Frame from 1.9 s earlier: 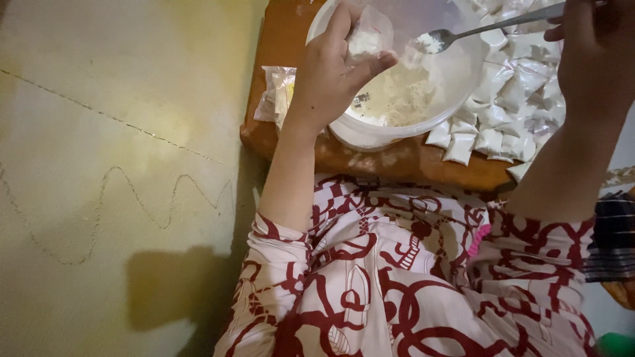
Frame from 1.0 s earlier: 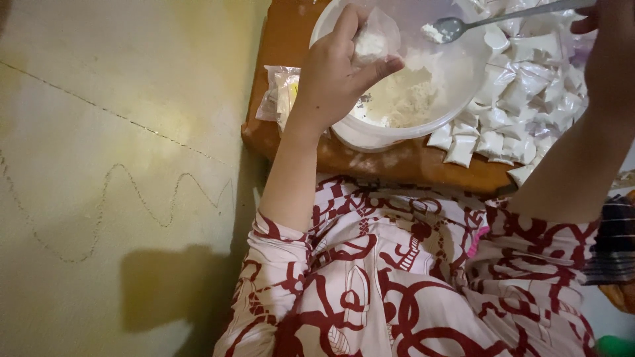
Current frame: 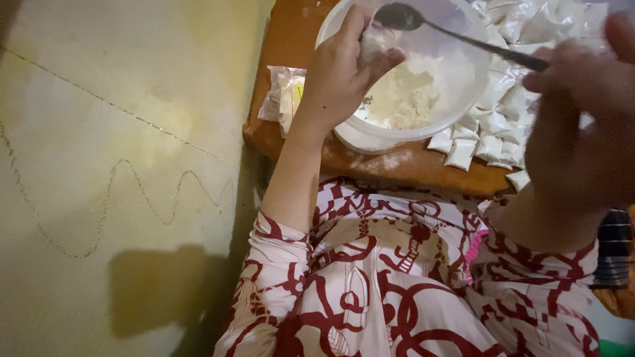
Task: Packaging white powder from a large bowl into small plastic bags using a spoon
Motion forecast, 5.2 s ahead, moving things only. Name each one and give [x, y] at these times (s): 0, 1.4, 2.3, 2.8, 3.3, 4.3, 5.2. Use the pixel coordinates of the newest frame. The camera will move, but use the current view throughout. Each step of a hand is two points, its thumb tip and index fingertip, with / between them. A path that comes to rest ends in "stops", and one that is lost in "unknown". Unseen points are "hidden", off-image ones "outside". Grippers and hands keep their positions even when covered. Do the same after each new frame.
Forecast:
metal spoon: [468, 41] [387, 83] [435, 46] [480, 10] [482, 24] [419, 84] [440, 80]
small clear zip bag with white powder: [378, 42] [382, 39] [378, 38] [383, 39] [378, 34] [376, 26] [427, 26]
left hand: [401, 58]/[379, 33] [408, 58]/[375, 42] [409, 60]/[373, 35] [410, 62]/[372, 38] [403, 51]/[377, 32] [407, 43]/[373, 29] [439, 36]/[426, 9]
right hand: [562, 55]/[551, 73] [413, 51]/[408, 73] unknown

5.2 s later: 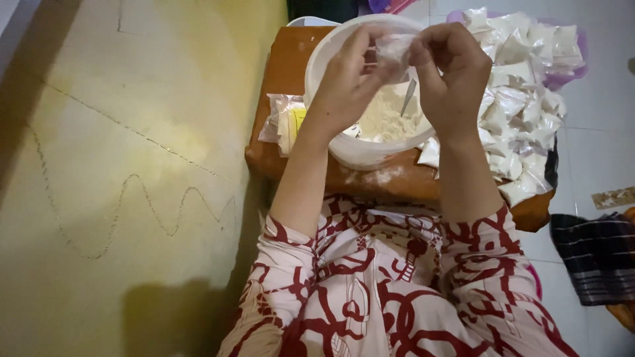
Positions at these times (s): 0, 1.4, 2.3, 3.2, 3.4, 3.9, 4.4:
small clear zip bag with white powder: [393, 56] [380, 66] [383, 68] [385, 68] [385, 69] stops
left hand: [401, 64]/[392, 41] [368, 46]/[370, 54] [372, 50]/[376, 57] [377, 59]/[382, 43] [379, 63]/[373, 41] [383, 67]/[368, 57] [376, 58]/[361, 44]
right hand: [416, 42]/[417, 48] [400, 56]/[405, 42] [399, 61]/[410, 38] [397, 62]/[413, 38] [394, 63]/[408, 35] [389, 68]/[398, 52] [396, 62]/[402, 51]

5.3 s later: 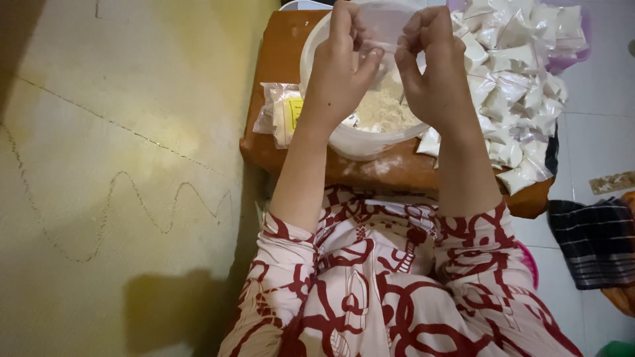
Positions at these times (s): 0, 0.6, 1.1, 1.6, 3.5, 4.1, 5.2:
left hand: [380, 50]/[364, 27] [382, 49]/[365, 29] [374, 44]/[354, 24] [366, 44]/[350, 27] [367, 32]/[352, 32] [340, 26]/[322, 28] [272, 113]/[263, 99]
right hand: [402, 46]/[409, 35] [402, 46]/[411, 38] [419, 35]/[428, 30] [403, 44]/[408, 35] [436, 63]/[433, 63] [359, 80]/[365, 84] [360, 80]/[365, 82]

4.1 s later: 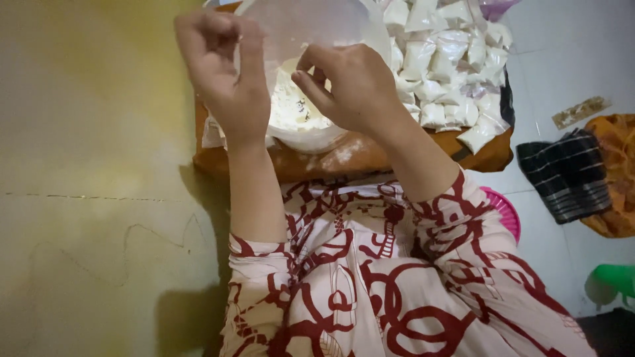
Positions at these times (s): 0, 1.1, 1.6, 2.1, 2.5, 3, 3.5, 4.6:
small clear zip bag: hidden [215, 112] [193, 122] [235, 81] [304, 36] [307, 52] [300, 68] [306, 72]
left hand: [252, 26]/[232, 32] [225, 122]/[211, 109] [191, 123]/[188, 115] [215, 81]/[192, 69] [271, 40]/[257, 24] [300, 54]/[293, 26] [274, 56]/[282, 52] [283, 61]/[290, 67]
right hand: [298, 74]/[305, 75] [300, 73]/[306, 73] [303, 78]/[308, 78] [299, 78]/[300, 63] [306, 55]/[320, 66] [313, 54]/[305, 53] [325, 41]/[329, 59] [328, 39]/[337, 53]

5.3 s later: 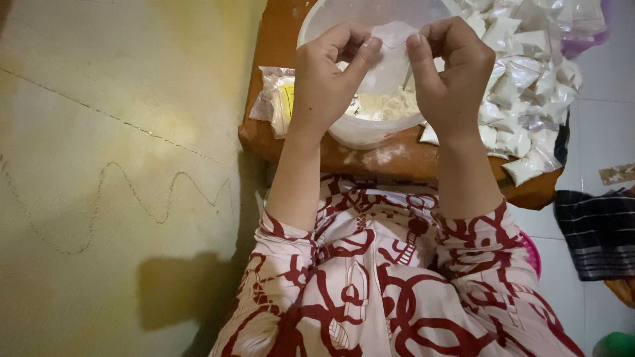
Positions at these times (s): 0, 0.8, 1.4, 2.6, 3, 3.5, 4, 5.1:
small clear zip bag: [390, 54] [380, 50] [389, 34] [383, 53] [383, 57] [383, 55] [379, 55] [372, 57]
left hand: [378, 41]/[378, 50] [374, 37]/[375, 51] [371, 38]/[367, 20] [399, 70]/[389, 29] [403, 78]/[383, 36] [404, 78]/[378, 42] [401, 74]/[376, 44] [401, 73]/[362, 46]
right hand: [415, 34]/[418, 48] [387, 56]/[392, 59] [420, 31]/[425, 48] [397, 47]/[394, 67] [398, 48]/[399, 69] [390, 62]/[392, 69] [396, 51]/[396, 73] [402, 47]/[417, 11]

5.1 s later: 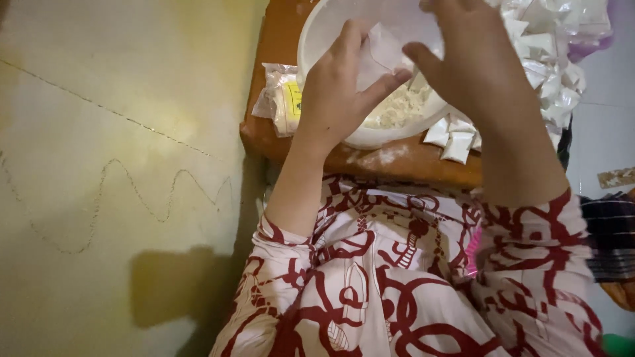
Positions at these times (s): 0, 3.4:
metal spoon: [414, 77] [470, 23]
left hand: [409, 73]/[369, 45] [416, 70]/[379, 37]
right hand: [409, 46]/[425, 10] [557, 18]/[555, 27]

